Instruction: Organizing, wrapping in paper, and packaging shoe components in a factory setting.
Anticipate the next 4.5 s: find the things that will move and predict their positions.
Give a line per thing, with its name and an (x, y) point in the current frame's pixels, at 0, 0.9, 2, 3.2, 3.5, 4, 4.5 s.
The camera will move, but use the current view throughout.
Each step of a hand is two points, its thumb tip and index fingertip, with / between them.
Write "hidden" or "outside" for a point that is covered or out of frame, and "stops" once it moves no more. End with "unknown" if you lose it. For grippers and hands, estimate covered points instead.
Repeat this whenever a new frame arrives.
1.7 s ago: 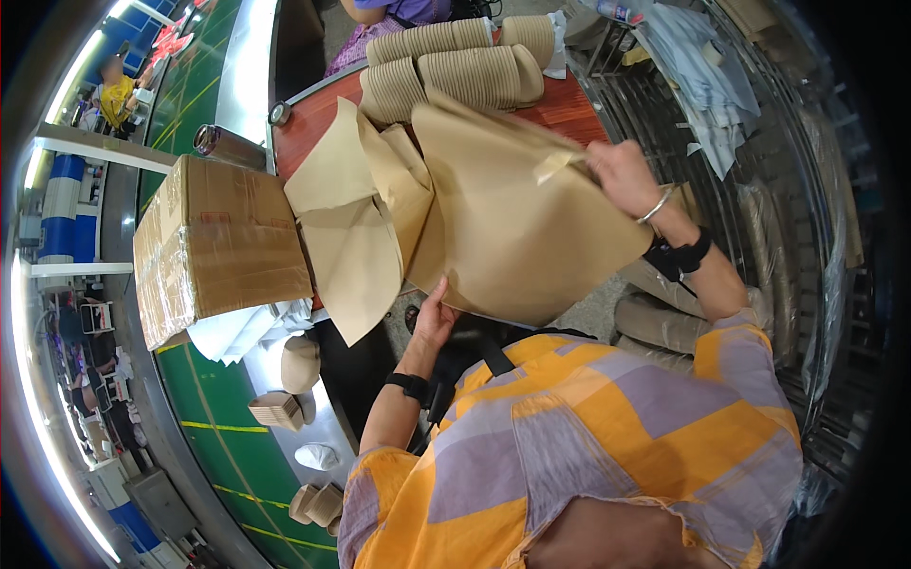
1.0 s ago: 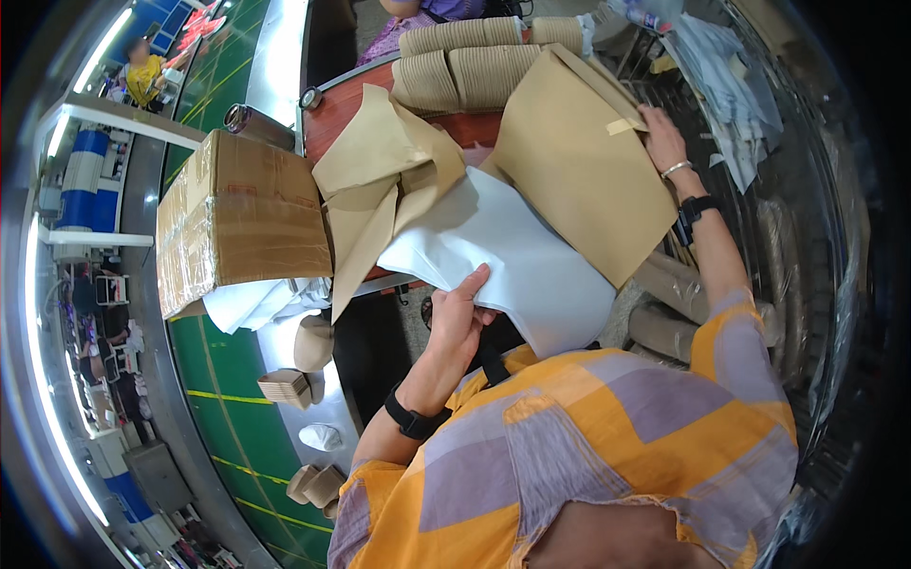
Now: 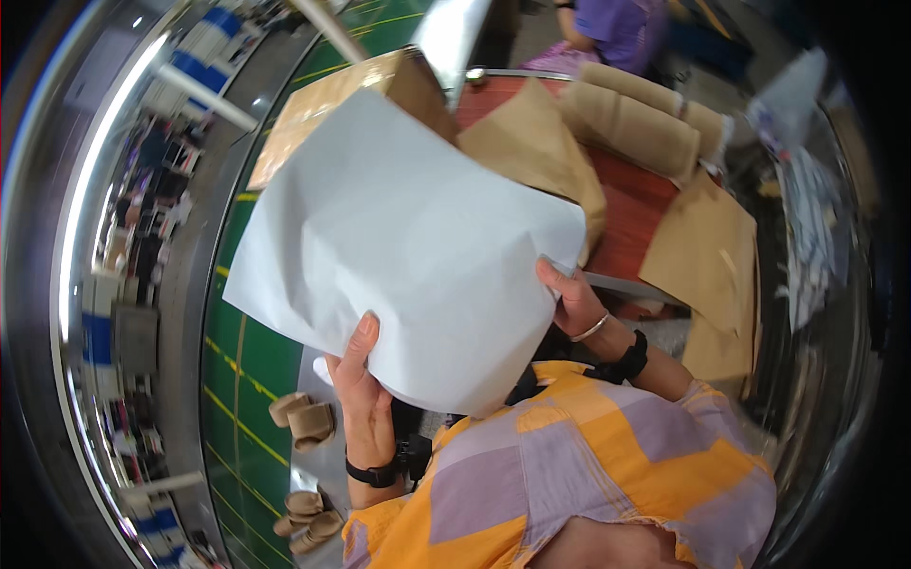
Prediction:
stack of white tissue paper: (406, 249) (304, 232) (289, 214) (294, 221) (287, 215) (358, 219) (507, 243)
left hand: (363, 320)/(348, 291) (328, 277)/(334, 272) (339, 217)/(352, 219) (309, 226)/(314, 236) (301, 235)/(297, 248) (327, 200)/(313, 197) (628, 280)/(635, 272)
right hand: (552, 262)/(521, 256) (363, 234)/(379, 214) (383, 212)/(388, 183) (369, 241)/(370, 196) (370, 254)/(364, 209) (508, 323)/(509, 298) (625, 385)/(638, 366)

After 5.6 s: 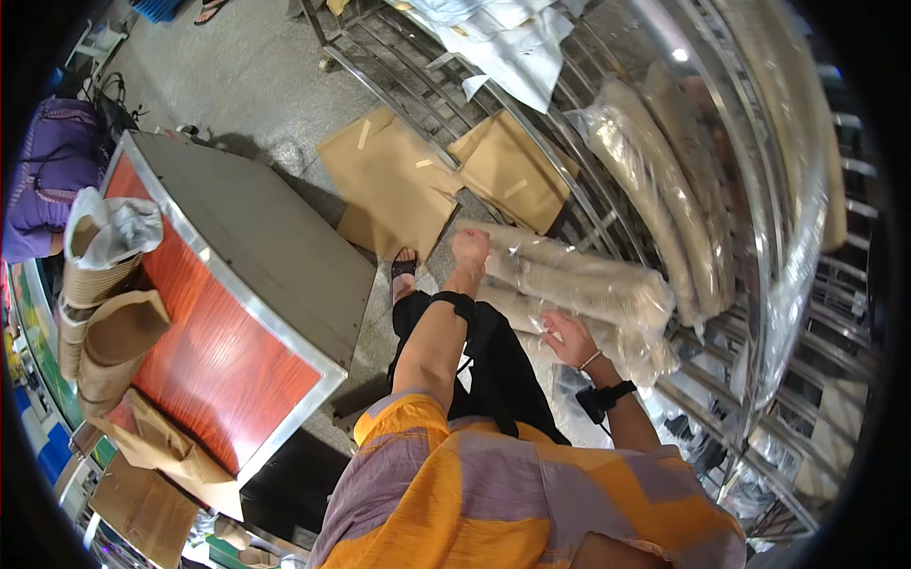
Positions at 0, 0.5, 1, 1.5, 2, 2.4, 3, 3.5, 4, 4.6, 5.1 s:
brown kraft paper package wrapper: (512, 168) (512, 168) (514, 166) (518, 160) (520, 156) (482, 123) (486, 193) (461, 396) (260, 541) (211, 456) (204, 473)
left hand: (480, 234)/(486, 235) (465, 171)/(457, 164) (475, 147)/(457, 129) (470, 149)/(479, 155) (507, 159)/(477, 152) (503, 157)/(463, 135) (510, 248)/(463, 162) (479, 550)/(342, 555) outside/(167, 529) (177, 385)/(150, 329) (239, 504)/(237, 516)
right hand: (545, 335)/(546, 316) (489, 220)/(490, 227) (515, 196)/(497, 207) (522, 189)/(501, 199) (519, 186)/(504, 195) (514, 250)/(518, 241) (517, 205)/(510, 194) (457, 287)/(435, 275) (331, 448)/(317, 440) (318, 487)/(302, 468) (192, 384)/(156, 370)

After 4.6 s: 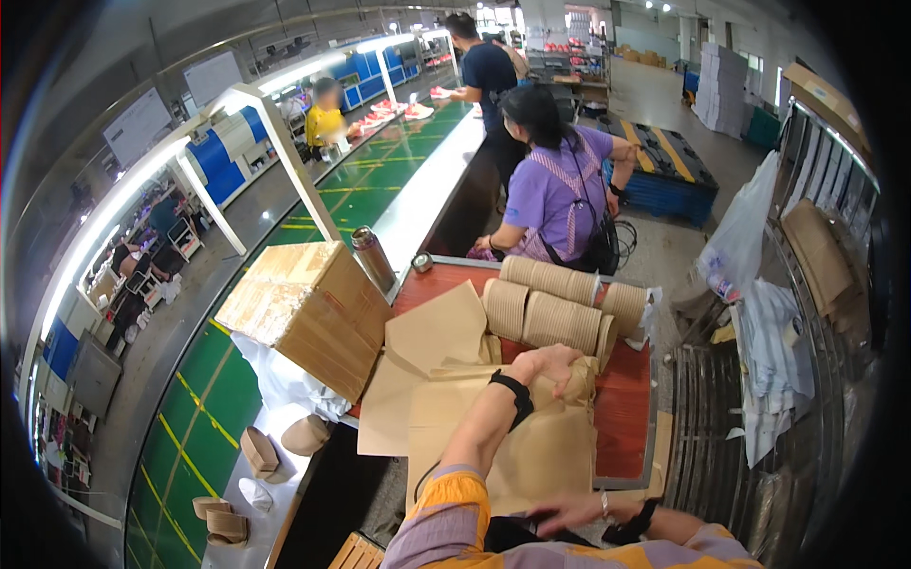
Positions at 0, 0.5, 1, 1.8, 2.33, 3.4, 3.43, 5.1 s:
brown kraft paper package wrapper: (512, 434) (502, 433) (499, 440) (479, 428) (474, 414) (662, 327) (662, 333) (601, 416)
stack of white tissue paper: hidden hidden hidden hidden hidden (445, 417) (442, 419) (359, 420)
left hand: (558, 392)/(580, 359) (454, 467)/(430, 467) (470, 477)/(470, 477) (424, 456)/(414, 460) (425, 451)/(417, 453) (409, 446)/(410, 445) (408, 447)/(409, 446) (296, 430)/(297, 414)
right hand: (537, 525)/(528, 509) (559, 404)/(562, 372) (542, 410)/(549, 371) (509, 409)/(518, 365) (520, 381)/(523, 369) (719, 339)/(719, 331) (721, 355)/(721, 349) (458, 414)/(469, 404)

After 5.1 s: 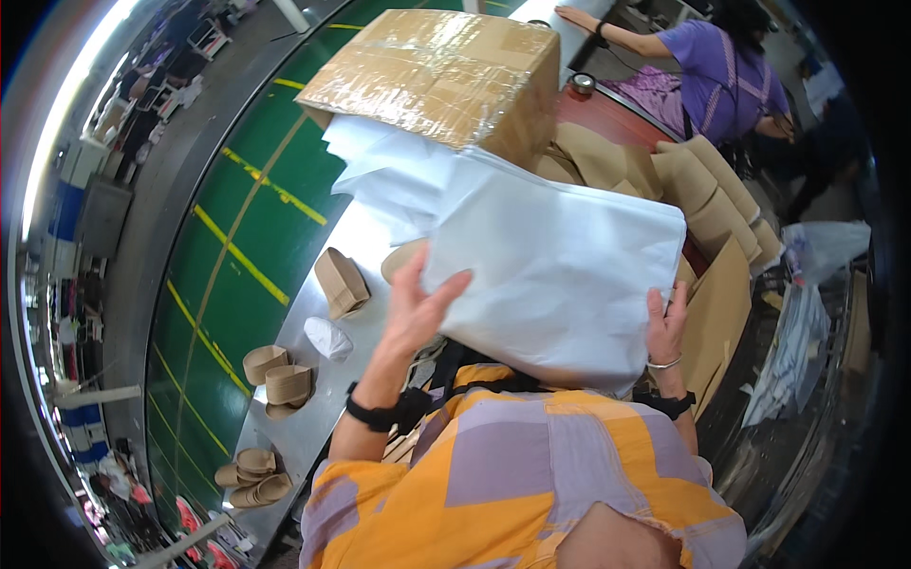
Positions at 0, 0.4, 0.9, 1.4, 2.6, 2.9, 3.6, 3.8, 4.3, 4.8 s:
stack of white tissue paper: (555, 270) (364, 267) (381, 179) (418, 172) (396, 155) (412, 156) stops
left hand: (468, 276)/(460, 249) (287, 294)/(280, 268) (334, 138)/(340, 126) (353, 107)/(359, 102) (385, 92)/(380, 73) (360, 122)/(356, 110) (569, 256)/(563, 230) (566, 256)/(559, 229) (562, 250)/(558, 228) (571, 244)/(568, 224)
right hand: (651, 289)/(656, 279) (494, 286)/(512, 261) (494, 182)/(516, 165) (545, 183)/(553, 176) (441, 148)/(459, 131) (447, 223)/(440, 195) (655, 264)/(679, 249) (646, 244)/(666, 231) (647, 214)/(653, 213) (630, 230)/(636, 197)

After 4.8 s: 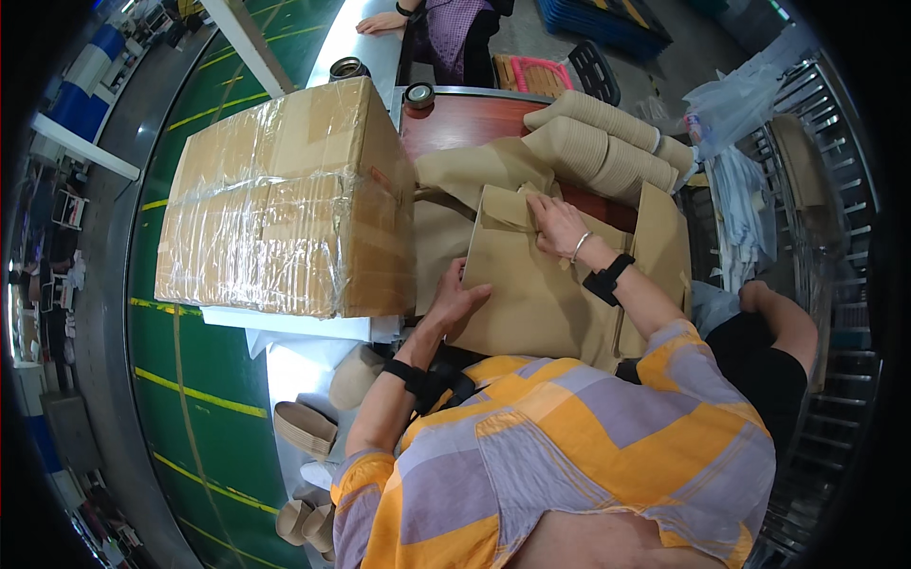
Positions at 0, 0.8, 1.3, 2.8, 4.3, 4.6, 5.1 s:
brown kraft paper package wrapper: (538, 282) (551, 255) (599, 192) (592, 277) (592, 277) (592, 277) (524, 275)
stack of white tissue paper: hidden (484, 248) (528, 282) (468, 322) (319, 319) (321, 322) (325, 337)
left hand: (489, 287)/(476, 263) (478, 272)/(479, 266) (493, 295)/(493, 279) (394, 383)/(383, 356) (230, 267)/(219, 251) (226, 262)/(230, 245) (235, 280)/(222, 261)
right hand: (540, 235)/(531, 199) (607, 159)/(609, 165) (633, 128)/(641, 124) (564, 295)/(601, 241) (386, 322)/(398, 297) (373, 320)/(379, 289) (570, 345)/(595, 319)

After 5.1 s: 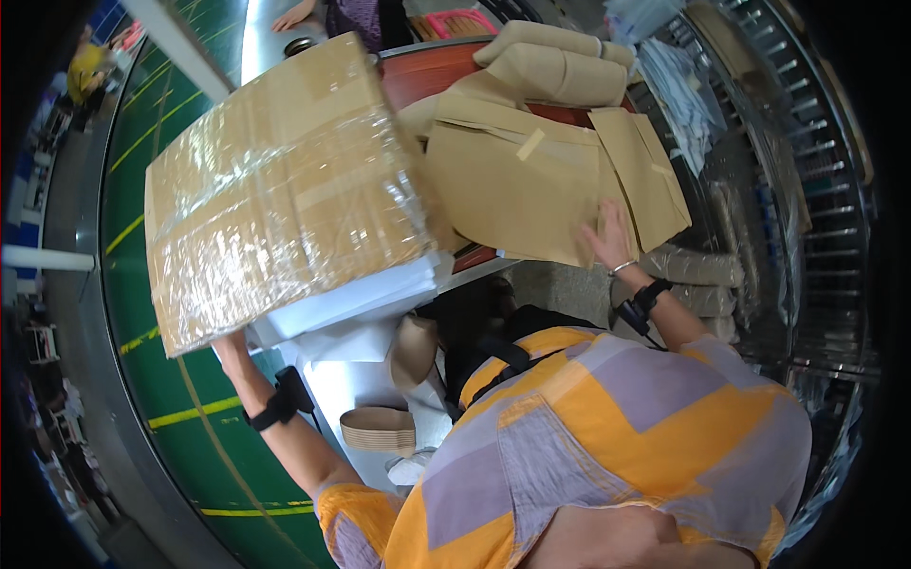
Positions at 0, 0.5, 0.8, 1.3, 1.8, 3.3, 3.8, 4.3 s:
brown kraft paper package wrapper: (515, 182) (493, 186) (499, 153) (508, 144) stops
brown kraft paper package wrapper: hidden (647, 213) (647, 213) (654, 197) (620, 220) (611, 204) (615, 119) (628, 129)
stack of white tissue paper: hidden hidden hidden hidden hidden (467, 270) (542, 226) (556, 216)
left hand: (232, 289)/(212, 276) (247, 324)/(225, 321) (490, 291)/(464, 280) (479, 240)/(457, 240) (524, 208)/(512, 203) (458, 258)/(473, 252) (510, 245)/(489, 237) (519, 217)/(510, 214)
right hand: (580, 232)/(593, 202) (558, 193)/(568, 179) (571, 156)/(573, 145) (615, 197)/(615, 182) (612, 179)/(609, 165) (617, 109)/(620, 115) (668, 120)/(672, 122) (591, 190)/(596, 189)

